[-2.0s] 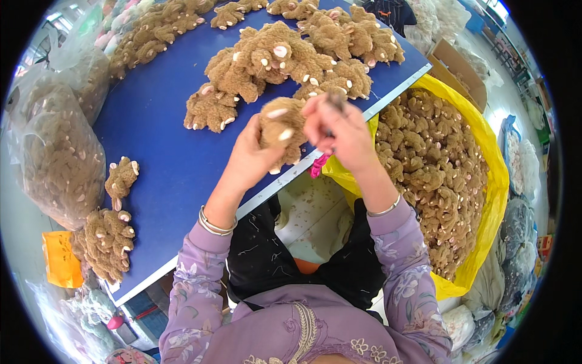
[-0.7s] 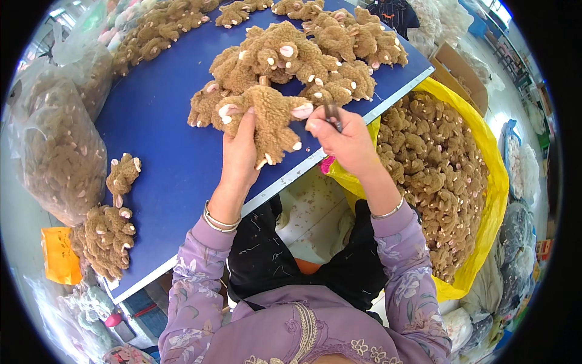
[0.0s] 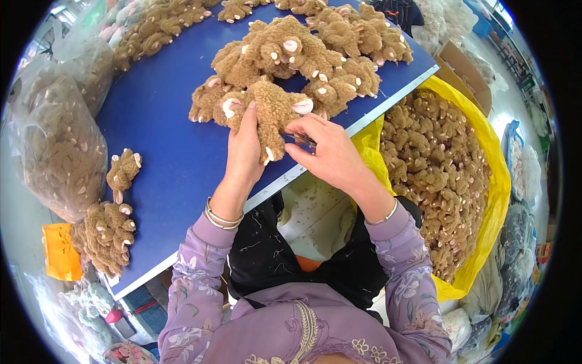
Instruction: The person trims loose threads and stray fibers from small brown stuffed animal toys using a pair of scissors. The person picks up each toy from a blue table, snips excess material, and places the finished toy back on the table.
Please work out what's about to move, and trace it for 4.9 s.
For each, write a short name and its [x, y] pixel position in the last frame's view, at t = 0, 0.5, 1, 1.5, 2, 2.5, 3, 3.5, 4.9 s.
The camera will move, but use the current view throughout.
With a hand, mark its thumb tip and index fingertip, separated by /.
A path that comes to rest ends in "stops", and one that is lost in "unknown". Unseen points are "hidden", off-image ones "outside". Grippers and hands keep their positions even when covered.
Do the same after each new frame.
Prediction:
small thread scissors with pink cord: [304, 140] [341, 125] [362, 100] [367, 97] [345, 118] [357, 103] [345, 113] [338, 119] [330, 131]
brown plush toy: [268, 113] [271, 115] [305, 140] [297, 129] [297, 119] [294, 121] [299, 114] [260, 96] [268, 114]
left hand: [253, 105]/[265, 99] [256, 106]/[266, 98] [278, 112]/[303, 114] [260, 107]/[282, 105] [268, 108]/[283, 102] [251, 103]/[265, 103] [289, 120]/[293, 119] [262, 115]/[263, 127] [275, 119]/[276, 100]
right hand: [290, 145]/[293, 134] [310, 119]/[315, 127] [339, 98]/[341, 104] [349, 94]/[346, 110] [323, 128]/[325, 122] [332, 109]/[328, 119] [319, 124]/[314, 122] [313, 120]/[319, 121] [316, 131]/[320, 123]

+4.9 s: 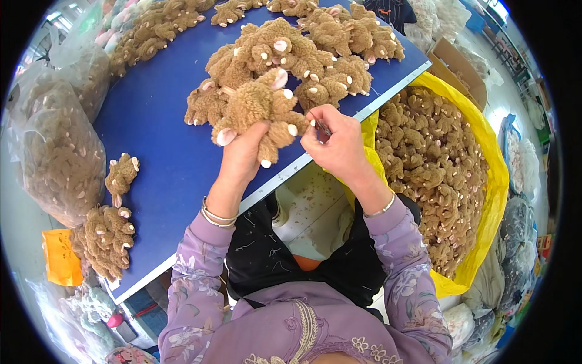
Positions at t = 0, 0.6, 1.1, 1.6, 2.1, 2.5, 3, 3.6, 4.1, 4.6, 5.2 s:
small thread scissors with pink cord: [322, 129] [324, 129] [308, 150] [323, 127] [364, 87] [329, 101] [319, 125] [324, 133] [315, 133] [339, 124] [348, 104]
brown plush toy: [261, 115] [254, 113] [251, 114] [285, 139] [482, 158] hidden hidden hidden hidden hidden hidden
brown plush toy: [321, 91] [321, 91] [321, 91] [321, 91] [321, 91] [298, 105] [276, 107] [267, 104] [273, 107] [274, 120] [294, 126]
left hand: [267, 120]/[268, 101] [269, 117]/[265, 101] [253, 106]/[251, 93] [268, 118]/[284, 113] [273, 113]/[287, 116] [287, 122]/[271, 107] [282, 120]/[244, 93] [265, 112]/[246, 95] [277, 120]/[254, 94] [271, 117]/[269, 106] [285, 142]/[281, 102]
right hand: [308, 130]/[312, 122] [307, 132]/[306, 122] [287, 155]/[300, 146] [306, 133]/[302, 123] [352, 81]/[353, 71] [316, 113]/[324, 99] [296, 134]/[304, 118] [301, 129]/[305, 128] [294, 135]/[296, 128] [317, 127]/[316, 107] [325, 109]/[327, 108]

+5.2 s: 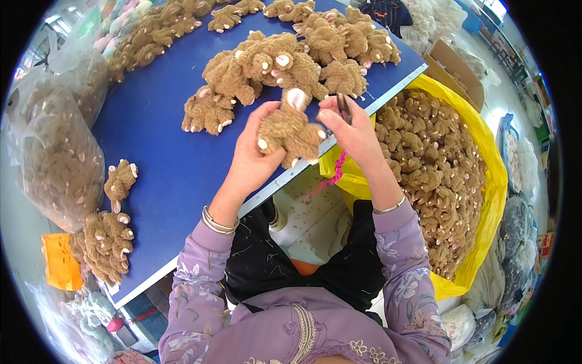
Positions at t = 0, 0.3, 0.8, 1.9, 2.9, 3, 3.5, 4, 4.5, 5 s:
small thread scissors with pink cord: [344, 109] [335, 109] [334, 113] [333, 112] [319, 129] [317, 132] [317, 129] [315, 132] [310, 128] [318, 128]
brown plush toy: [290, 132] [303, 140] [291, 127] [305, 155] [274, 131] [272, 133] [124, 189] [127, 198] stops
brown plush toy: [208, 111] [208, 111] [208, 111] [208, 111] [208, 111] [208, 111] [208, 111] [214, 109] [238, 132] [282, 130]
left hand: [281, 147]/[277, 108] [288, 145]/[274, 108] [283, 129]/[280, 119] [297, 153]/[300, 137] [250, 111]/[258, 104] [252, 111]/[258, 103] [104, 152]/[98, 145] [197, 116]/[188, 112] [210, 117]/[206, 120] [278, 129]/[269, 107]
right hand: [320, 114]/[323, 113] [311, 118]/[312, 117] [308, 118]/[309, 119] [314, 116]/[307, 122] [296, 149]/[293, 139] [294, 150]/[292, 138] [299, 139]/[303, 146] [297, 140]/[302, 150] [287, 142]/[291, 126] [293, 142]/[292, 127]

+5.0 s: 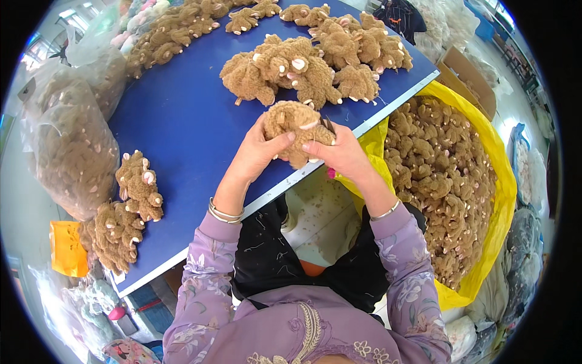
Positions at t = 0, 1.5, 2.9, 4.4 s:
left hand: [291, 130]/[284, 109] [271, 113]/[278, 114] [269, 112]/[279, 113] [283, 121]/[291, 116]
right hand: [305, 143]/[304, 129] [303, 148]/[303, 145] [320, 141]/[321, 142] [313, 136]/[310, 131]

